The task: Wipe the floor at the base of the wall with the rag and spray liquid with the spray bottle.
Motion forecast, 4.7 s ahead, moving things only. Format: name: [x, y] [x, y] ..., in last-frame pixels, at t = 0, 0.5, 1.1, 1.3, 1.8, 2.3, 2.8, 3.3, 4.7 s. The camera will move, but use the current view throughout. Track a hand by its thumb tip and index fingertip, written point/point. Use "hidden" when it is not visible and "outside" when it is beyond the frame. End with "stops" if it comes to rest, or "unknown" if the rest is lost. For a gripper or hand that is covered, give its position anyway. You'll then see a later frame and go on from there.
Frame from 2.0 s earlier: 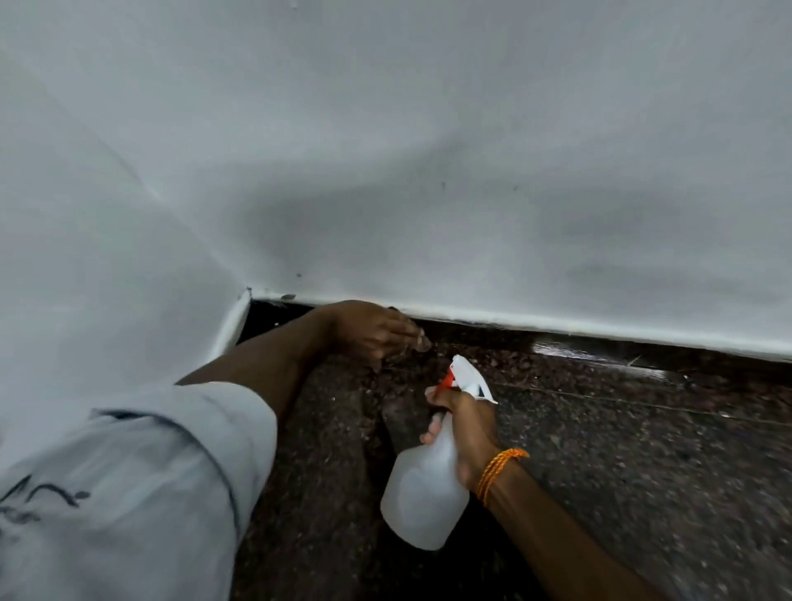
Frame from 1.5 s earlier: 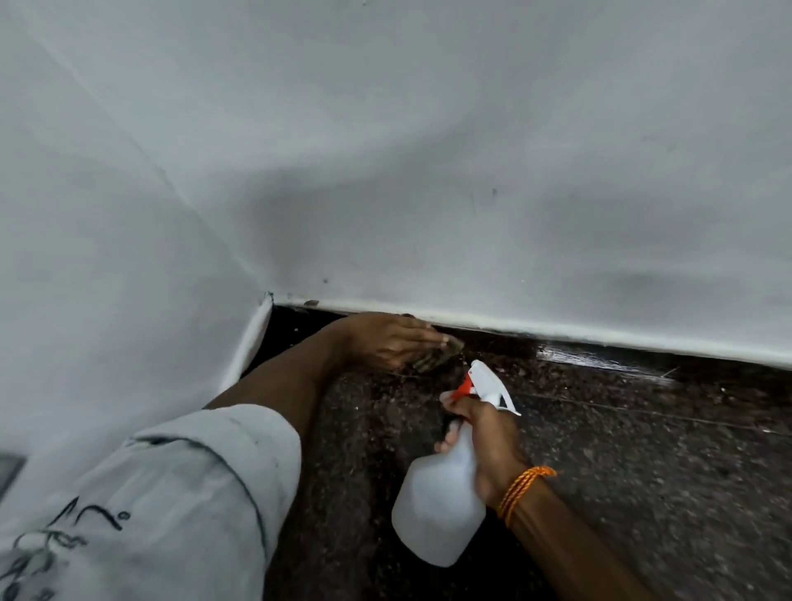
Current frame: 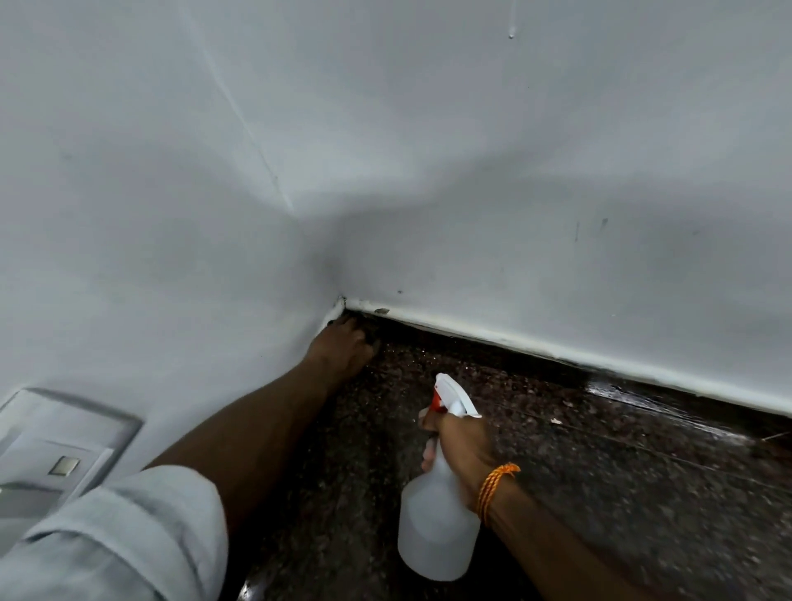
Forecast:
white spray bottle with red trigger: [441, 502] [407, 496] [440, 522] [424, 500] [405, 531] [402, 597] outside outside outside
olive-brown rag: [361, 332] [322, 421] [343, 386] [355, 349] [327, 439] [277, 539] [321, 435] [327, 417] [293, 491]
left hand: [361, 348]/[367, 343] [317, 434]/[315, 428] [336, 412]/[334, 407] [351, 359]/[347, 344] [308, 456]/[313, 436] [246, 562]/[254, 530] [310, 468]/[313, 456] [325, 448]/[320, 446] [270, 520]/[260, 512]
right hand: [422, 423]/[419, 418] [380, 420]/[382, 387] [413, 442]/[410, 421] [395, 426]/[391, 412] [367, 451]/[362, 436] [350, 520]/[347, 494] [385, 578]/[369, 565] [334, 581]/[339, 531] [363, 584]/[359, 579]

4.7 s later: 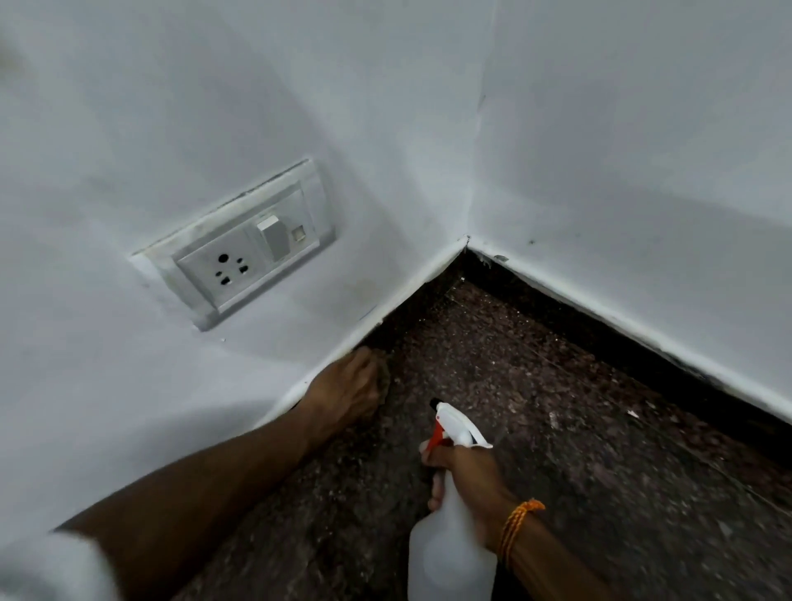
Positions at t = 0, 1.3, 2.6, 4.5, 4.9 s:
white spray bottle with red trigger: [452, 535] [420, 509] [351, 580] outside outside
olive-brown rag: [377, 373] [359, 398] [252, 509] [259, 503] [226, 539]
left hand: [356, 385]/[345, 379] [335, 412]/[322, 413] [225, 518]/[234, 481] [213, 586]/[214, 577] [174, 539]/[194, 509]
right hand: [423, 460]/[418, 457] [392, 431]/[389, 415] [312, 507]/[315, 495] [278, 554]/[276, 559] [262, 551]/[265, 536]

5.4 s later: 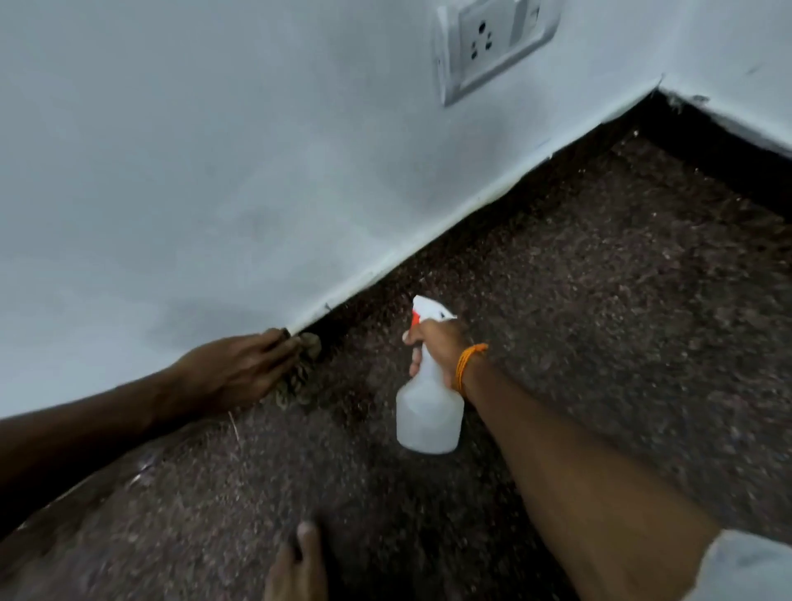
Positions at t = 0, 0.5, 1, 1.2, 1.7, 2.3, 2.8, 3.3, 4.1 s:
white spray bottle with red trigger: [429, 394] [423, 392] [405, 392] [400, 398] [374, 423] [381, 421] [360, 451] [316, 493] [328, 453]
olive-brown rag: [408, 301] [401, 304] [373, 333] [327, 360] [288, 381] [299, 384] [269, 404] [239, 423] [287, 393]
right hand: [409, 341]/[405, 329] [410, 338]/[410, 330] [390, 335]/[390, 337] [381, 341]/[379, 343] [352, 366]/[355, 357] [359, 361]/[359, 364] [335, 389]/[340, 382] [286, 431]/[295, 425] [310, 395]/[317, 388]

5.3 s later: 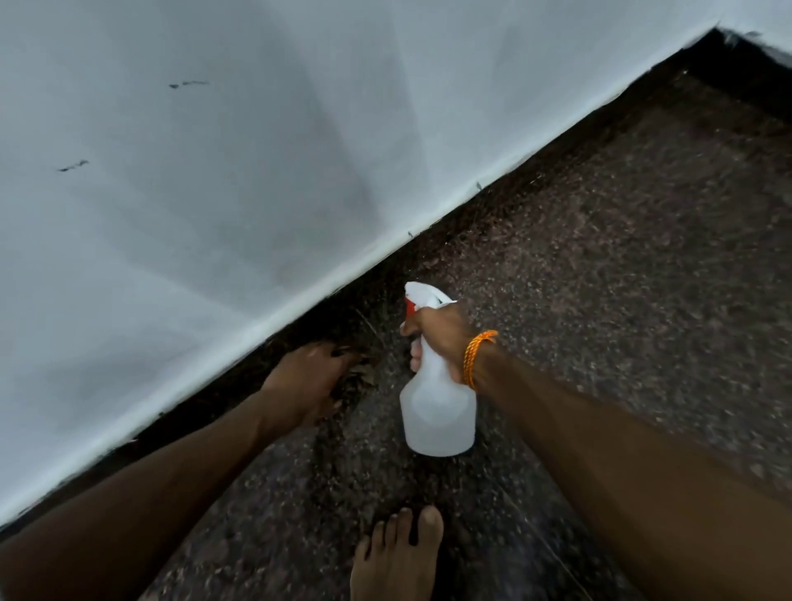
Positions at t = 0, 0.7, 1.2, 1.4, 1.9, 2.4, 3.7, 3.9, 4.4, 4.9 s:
white spray bottle with red trigger: [437, 392] [475, 399] [486, 390] [481, 402] [402, 449] [379, 424] [343, 485] [353, 502] [393, 502] [337, 501]
olive-brown rag: [353, 373] [390, 299] [364, 311] [340, 315] [276, 340] [340, 297] [247, 368] [271, 357] [289, 356] [198, 434]
left hand: [345, 395]/[364, 352] [366, 314]/[372, 296] [338, 341]/[331, 337] [338, 327]/[338, 318] [266, 375]/[297, 328] [324, 317]/[332, 308] [210, 394]/[225, 376] [255, 369]/[257, 361] [270, 378]/[275, 363] [167, 460]/[169, 449]
right hand: [408, 332]/[404, 317] [453, 336]/[449, 334] [461, 323]/[458, 302] [444, 334]/[438, 317] [373, 379]/[357, 351] [371, 347]/[375, 315] [325, 412]/[322, 381] [333, 425]/[341, 381] [374, 426]/[382, 406] [311, 429]/[318, 409]

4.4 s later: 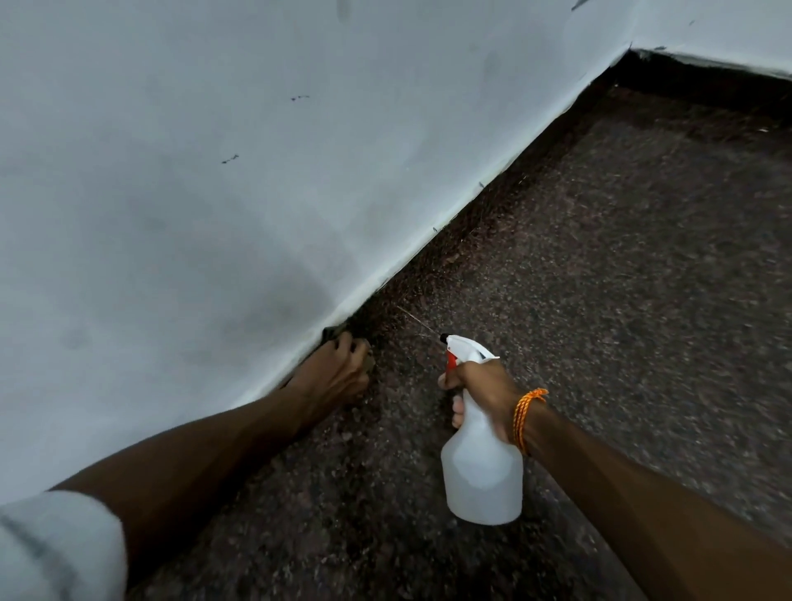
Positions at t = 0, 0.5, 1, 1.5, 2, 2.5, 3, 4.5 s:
white spray bottle with red trigger: [479, 454] [429, 461] [363, 505] [381, 472] [393, 467] [308, 585] [338, 520] outside
olive-brown rag: [353, 348] [286, 427] [253, 444] [317, 364] [334, 364] [123, 560] [281, 424] [158, 532]
left hand: [340, 369]/[340, 358] [264, 452]/[261, 445] [230, 464]/[234, 453] [310, 389]/[308, 387] [324, 385]/[330, 376] [88, 597]/[111, 555] [257, 455]/[242, 466] [131, 560]/[156, 524]
right hand: [446, 387]/[446, 373] [392, 396]/[391, 384] [333, 419]/[325, 403] [360, 398]/[357, 368] [370, 402]/[365, 402] [273, 508]/[270, 475] [312, 450]/[304, 426] [228, 535]/[237, 492]

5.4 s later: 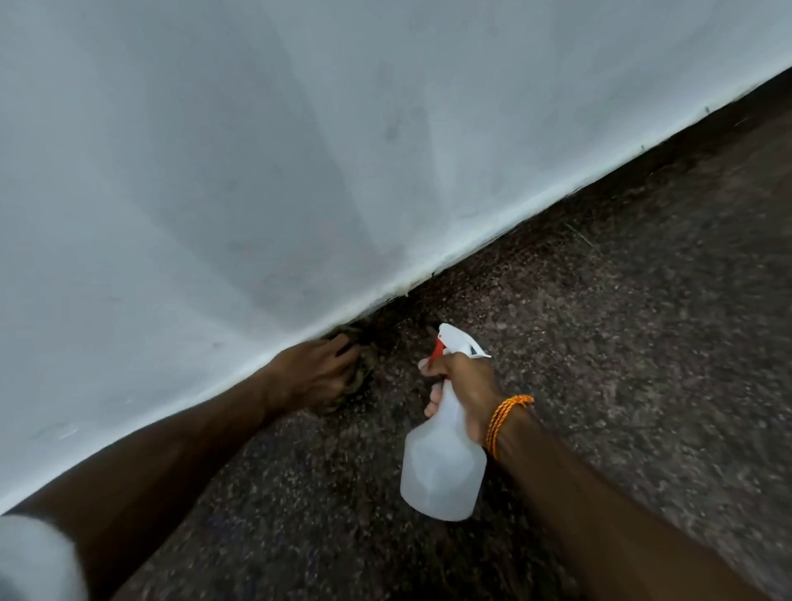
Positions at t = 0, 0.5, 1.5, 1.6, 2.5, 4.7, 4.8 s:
white spray bottle with red trigger: [445, 445] [398, 472] [401, 476] [394, 471] [323, 503] [299, 552] [299, 555]
olive-brown rag: [351, 363] [263, 386] [338, 374] [343, 372] [267, 402] hidden [243, 396]
left hand: [339, 368]/[338, 359] [237, 406]/[238, 396] [308, 385]/[317, 372] [325, 383]/[327, 374] [248, 399]/[247, 400] unknown
right hand: [424, 371]/[418, 367] [383, 399]/[379, 363] [387, 396]/[387, 384] [379, 393]/[378, 377] [310, 429]/[308, 410] [263, 478]/[269, 469] [263, 479]/[266, 468]

